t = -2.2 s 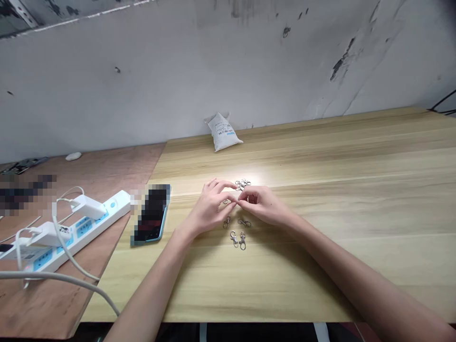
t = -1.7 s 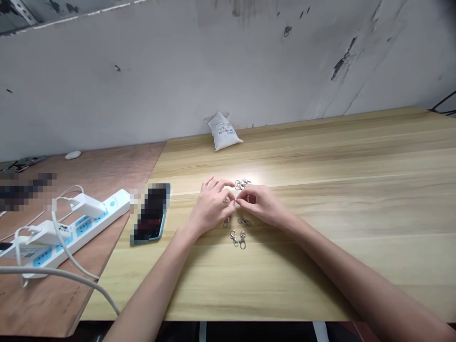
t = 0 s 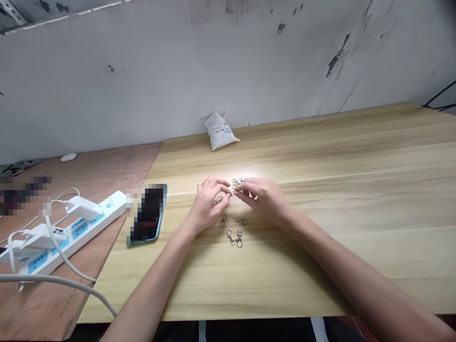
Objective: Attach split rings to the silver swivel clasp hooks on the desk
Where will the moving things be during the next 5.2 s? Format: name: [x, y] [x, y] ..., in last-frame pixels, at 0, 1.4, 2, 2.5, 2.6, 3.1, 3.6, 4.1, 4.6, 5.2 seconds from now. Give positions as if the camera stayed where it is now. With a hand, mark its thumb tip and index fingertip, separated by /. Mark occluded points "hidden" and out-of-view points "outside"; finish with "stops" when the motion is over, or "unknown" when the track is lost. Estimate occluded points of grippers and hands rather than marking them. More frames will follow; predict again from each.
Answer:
silver swivel clasp hook: [232, 192] [235, 209] [236, 208] [236, 212] [235, 213] hidden hidden hidden hidden hidden
silver swivel clasp hook: hidden hidden [241, 194] [242, 197] [241, 196] [233, 200] stops
left hand: [228, 195]/[230, 197] [215, 197]/[219, 198] [232, 211]/[238, 207] [236, 218]/[238, 205] [235, 214]/[238, 207] [232, 198]/[233, 199] [231, 197]/[231, 198] [231, 199]/[234, 201] stops
right hand: [236, 193]/[236, 195] [238, 198]/[237, 200] [245, 196]/[242, 196] [246, 199]/[244, 199] [244, 198]/[242, 197] [238, 200]/[237, 202] [233, 200]/[233, 205] [235, 196]/[236, 202] [232, 197]/[235, 204] [231, 198]/[234, 207]

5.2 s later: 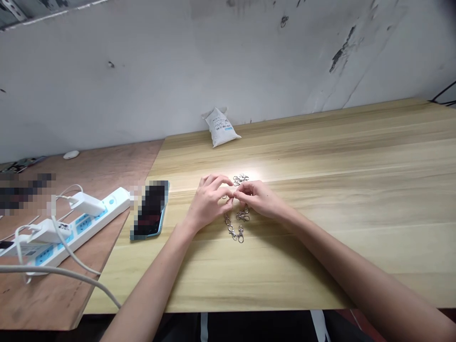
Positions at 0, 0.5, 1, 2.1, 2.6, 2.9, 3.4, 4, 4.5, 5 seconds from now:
silver swivel clasp hook: [234, 195] [232, 192] [232, 193] [231, 188] [231, 199] [239, 198] [244, 213] [244, 213] [244, 213] hidden
silver swivel clasp hook: hidden hidden hidden hidden hidden hidden [241, 184] [236, 189] stops
left hand: [231, 197]/[233, 200] [230, 192]/[231, 194] [230, 191]/[231, 192] [226, 190]/[227, 192] [224, 185]/[226, 187] [215, 191]/[217, 193] [220, 195]/[225, 188] [229, 196]/[232, 188] [232, 197]/[232, 196] [231, 192]/[232, 193]
right hand: [232, 194]/[235, 204] [235, 191]/[236, 195] [232, 195]/[237, 206] [234, 190]/[238, 197] [230, 198]/[237, 210] [237, 207]/[244, 213] [243, 188]/[241, 186] [238, 186]/[240, 191] [235, 192]/[235, 196] [235, 193]/[231, 195]

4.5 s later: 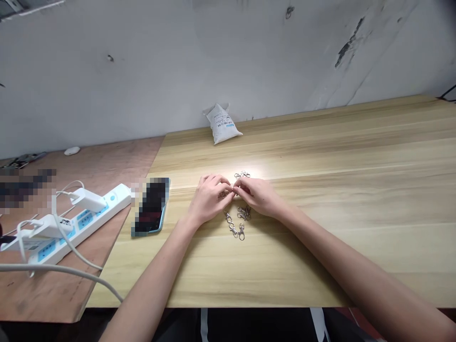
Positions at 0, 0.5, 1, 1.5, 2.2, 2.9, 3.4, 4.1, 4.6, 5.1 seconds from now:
left hand: [233, 193]/[233, 193] [232, 189]/[233, 190] [230, 187]/[232, 187] [231, 187]/[233, 192] [233, 187]/[236, 186] [235, 187]/[234, 192] [231, 184]/[231, 189] [230, 188]/[230, 192] stops
right hand: [236, 189]/[236, 193] [236, 190]/[232, 191] [237, 188]/[236, 191] [236, 192]/[237, 195] [237, 193]/[237, 196] [237, 187]/[233, 190] [237, 188]/[230, 191] [235, 189]/[234, 192] [234, 191]/[233, 184] [237, 185]/[237, 184]

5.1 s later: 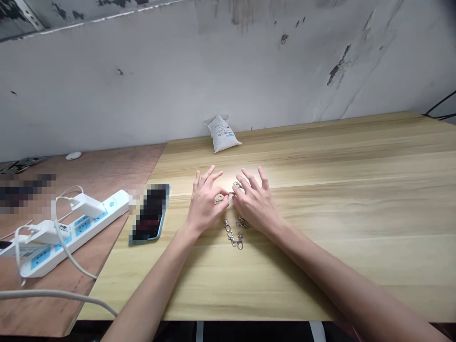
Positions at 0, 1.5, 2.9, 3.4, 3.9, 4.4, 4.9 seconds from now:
silver swivel clasp hook: [232, 194] [233, 194] [240, 201] [240, 201] hidden hidden hidden
left hand: [226, 195]/[228, 198] [228, 195]/[231, 195] [217, 199]/[218, 200] [219, 197]/[218, 200] [230, 195]/[232, 195] [225, 191]/[227, 191] [226, 191]/[229, 191]
right hand: [237, 193]/[237, 193] [236, 196]/[235, 198] [245, 185]/[246, 189] [242, 190]/[242, 193] [237, 191]/[238, 196] [235, 195]/[233, 197] [231, 196]/[229, 197]

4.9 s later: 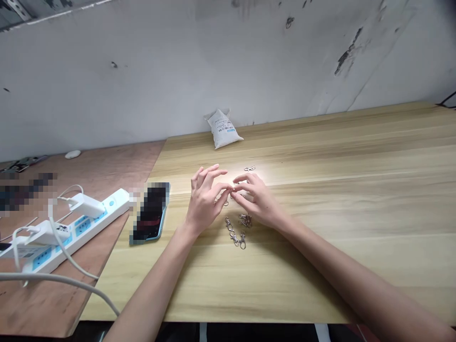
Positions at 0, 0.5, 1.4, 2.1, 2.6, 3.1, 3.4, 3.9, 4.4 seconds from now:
silver swivel clasp hook: [232, 190] [230, 193] [233, 186] [233, 190] [229, 197] [235, 203] hidden hidden hidden
left hand: [228, 189]/[231, 189] [228, 193]/[231, 192] [227, 188]/[230, 187] [228, 190]/[229, 190] [220, 188]/[222, 188] [223, 197]/[223, 196] [231, 200]/[233, 200] [227, 197]/[231, 199] [229, 198]/[235, 195]
right hand: [233, 195]/[231, 195] [235, 194]/[229, 197] [232, 193]/[230, 196] [236, 192]/[234, 196] [236, 197]/[235, 202] [243, 201]/[235, 205] [244, 188]/[236, 182] [255, 175]/[249, 168] [243, 198]/[236, 185]

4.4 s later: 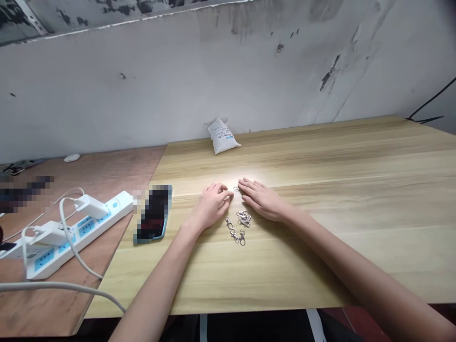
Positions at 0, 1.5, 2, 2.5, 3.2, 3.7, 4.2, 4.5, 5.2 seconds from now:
silver swivel clasp hook: [237, 189] [246, 192] [244, 192] [244, 194] [248, 203] [247, 203] [242, 198] stops
left hand: [229, 199]/[234, 196] [232, 197]/[231, 200] [240, 195]/[241, 200] [239, 193]/[240, 198] [242, 206]/[243, 209] [243, 208]/[244, 211] [234, 202]/[236, 204] [230, 197]/[231, 199] [233, 197]/[237, 198]
right hand: [242, 199]/[235, 187] [248, 194]/[245, 195] [241, 197]/[239, 200] [241, 197]/[237, 201] [245, 209]/[250, 219] [248, 207]/[251, 220] [242, 199]/[244, 203] [239, 207]/[238, 211] [238, 200]/[239, 202]

